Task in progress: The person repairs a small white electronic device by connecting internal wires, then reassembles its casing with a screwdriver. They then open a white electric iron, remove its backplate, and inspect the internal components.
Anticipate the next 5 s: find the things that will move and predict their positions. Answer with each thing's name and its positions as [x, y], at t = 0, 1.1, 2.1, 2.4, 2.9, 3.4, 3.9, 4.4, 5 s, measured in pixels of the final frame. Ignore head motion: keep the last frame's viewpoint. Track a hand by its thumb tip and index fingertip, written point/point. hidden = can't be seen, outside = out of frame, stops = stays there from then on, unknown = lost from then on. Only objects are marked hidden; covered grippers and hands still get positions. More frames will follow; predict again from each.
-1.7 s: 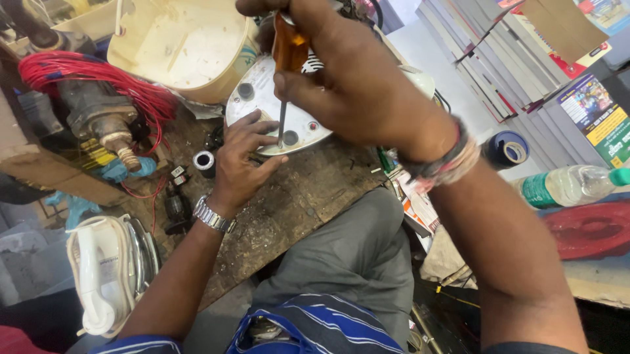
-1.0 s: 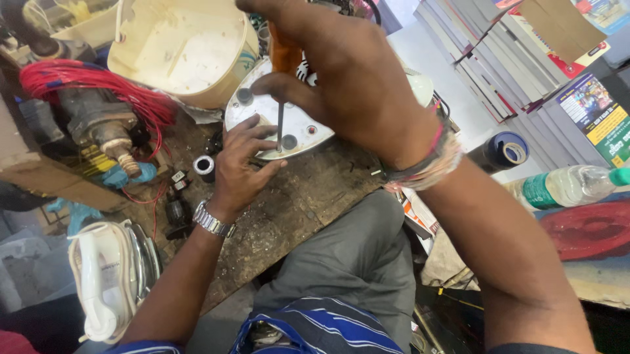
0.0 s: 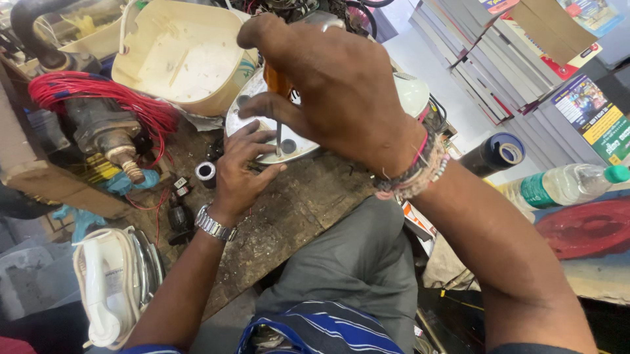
left hand: [283, 167]/[275, 151] [282, 166]/[273, 149] [277, 175]/[275, 141] [274, 176]/[276, 142] [274, 174]/[275, 144] [275, 175]/[275, 145] [278, 176]/[276, 143] [277, 174]/[277, 144] [281, 180]/[281, 145]
right hand: [254, 92]/[252, 25] [273, 97]/[258, 42] [276, 33]/[256, 58] [279, 47]/[261, 46] [277, 58]/[266, 55] [293, 64]/[283, 51] [300, 60]/[288, 49] [301, 72]/[289, 60] [286, 59]/[263, 60]

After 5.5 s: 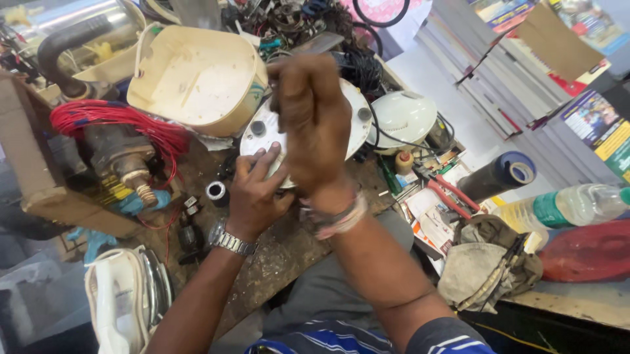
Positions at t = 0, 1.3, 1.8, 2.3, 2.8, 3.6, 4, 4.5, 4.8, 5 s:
orange-handled screwdriver: hidden [295, 150] [302, 149] [295, 156] [302, 156] [306, 105] [417, 155] [452, 210] [421, 189] [414, 182]
white electric iron with cord: [125, 301] [125, 301] [125, 301] [125, 301] [125, 301] [125, 301] [125, 301] [125, 301] [138, 281] [136, 297]
left hand: [291, 190]/[290, 160] [292, 191]/[293, 159] [292, 192]/[294, 157] [292, 193]/[294, 157] [293, 194]/[295, 157] [289, 189]/[287, 168] [216, 219]/[184, 182] unknown
right hand: [283, 97]/[269, 94] [286, 71]/[276, 95] [340, 83]/[320, 128] [338, 101]/[313, 137] [334, 56]/[290, 97] [275, 78]/[284, 65] [425, 163]/[470, 130] [435, 224]/[433, 217] [402, 208]/[393, 196] [394, 214]/[392, 188]

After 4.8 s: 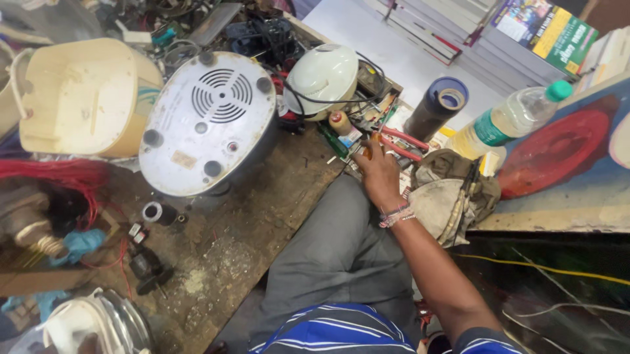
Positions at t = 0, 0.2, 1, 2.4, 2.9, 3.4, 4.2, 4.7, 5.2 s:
orange-handled screwdriver: [374, 141] [362, 136] stops
white electric iron with cord: [91, 328] [90, 346] [226, 247] [286, 214] [276, 199] [275, 197] [282, 195] stops
left hand: [94, 318]/[64, 327] [94, 325]/[89, 330] [233, 233]/[235, 225] [298, 210]/[296, 202] [235, 212]/[217, 203] [239, 230]/[236, 223] [255, 219]/[245, 212] [250, 221]/[247, 219] [239, 223]/[234, 219]
right hand: [365, 165]/[352, 155] [357, 173]/[347, 149] [334, 199]/[330, 189] [289, 268]/[285, 247] [280, 242]/[268, 216] [282, 239]/[279, 230] [288, 237]/[287, 228] [274, 236]/[279, 210] [267, 234]/[263, 221]

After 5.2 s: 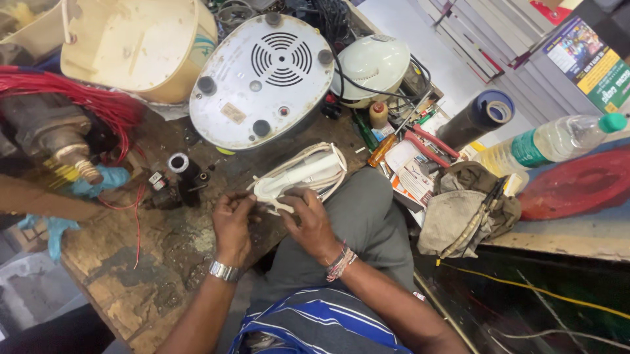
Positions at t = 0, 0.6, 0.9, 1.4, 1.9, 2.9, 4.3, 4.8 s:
white electric iron with cord: [300, 176] [301, 178] [301, 178] [301, 178] [301, 178] [301, 178] [306, 181] [308, 190]
left hand: [252, 197]/[247, 192] [282, 222]/[272, 220] [267, 220]/[276, 216] [336, 235]/[338, 225] [302, 233]/[296, 203] [347, 266]/[355, 255] [323, 145]/[322, 144] [308, 157]/[310, 162]
right hand: [280, 213]/[280, 199] [449, 220]/[458, 192] outside/[591, 350] [387, 269]/[388, 220] outside [404, 285]/[407, 262] [314, 156]/[327, 133] [310, 185]/[326, 139]

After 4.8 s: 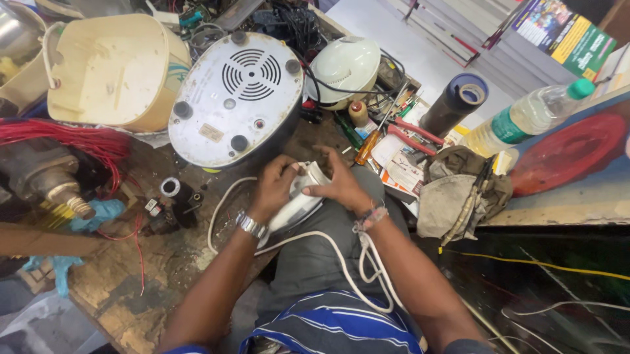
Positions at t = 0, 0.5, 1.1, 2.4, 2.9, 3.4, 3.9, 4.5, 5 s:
white electric iron with cord: [300, 197] [307, 213] [309, 206] [326, 200] [323, 199] [319, 194] [313, 193] [297, 224] [307, 197]
left hand: [296, 164]/[299, 168] [295, 208]/[294, 195] [303, 176]/[307, 185] [324, 168]/[324, 174] [322, 168]/[322, 168] [315, 167]/[312, 159] [314, 214]/[297, 177] [278, 191]/[281, 196] [298, 141]/[302, 163]
right hand: [302, 192]/[312, 144] [308, 233]/[324, 165] [313, 224]/[333, 156] [343, 209]/[351, 138] [339, 205]/[350, 136] [325, 196]/[343, 136] [308, 198]/[334, 149] [363, 162]/[360, 146] [375, 146]/[365, 134]

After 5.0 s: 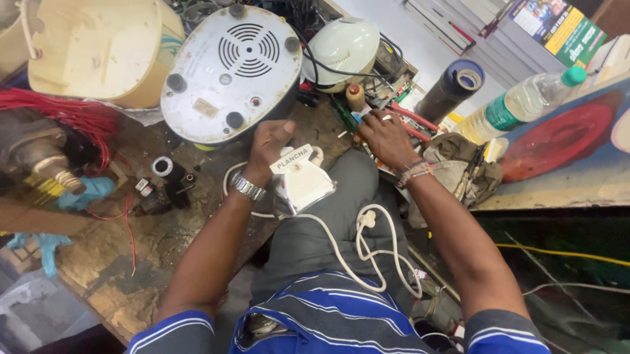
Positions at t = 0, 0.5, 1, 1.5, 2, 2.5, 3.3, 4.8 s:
orange-handled screwdriver: [374, 118] [446, 153] [400, 168] [364, 175] [339, 156] [342, 151] [367, 127] [355, 120]
white electric iron with cord: [300, 181] [309, 179] [309, 179] [307, 181] [310, 177] [310, 175] [302, 171] [299, 168]
left hand: [291, 124]/[295, 147] [299, 118]/[304, 144] [298, 118]/[304, 144] [296, 119]/[302, 143] [297, 118]/[293, 143] [294, 114]/[294, 141] [277, 119]/[283, 143] [264, 117]/[278, 140]
right hand: [368, 132]/[359, 120] [461, 156]/[530, 131] [410, 180]/[450, 144] [372, 196]/[380, 169] [415, 150]/[374, 155] [423, 125]/[389, 149] [399, 135]/[391, 103] [363, 118]/[364, 68]

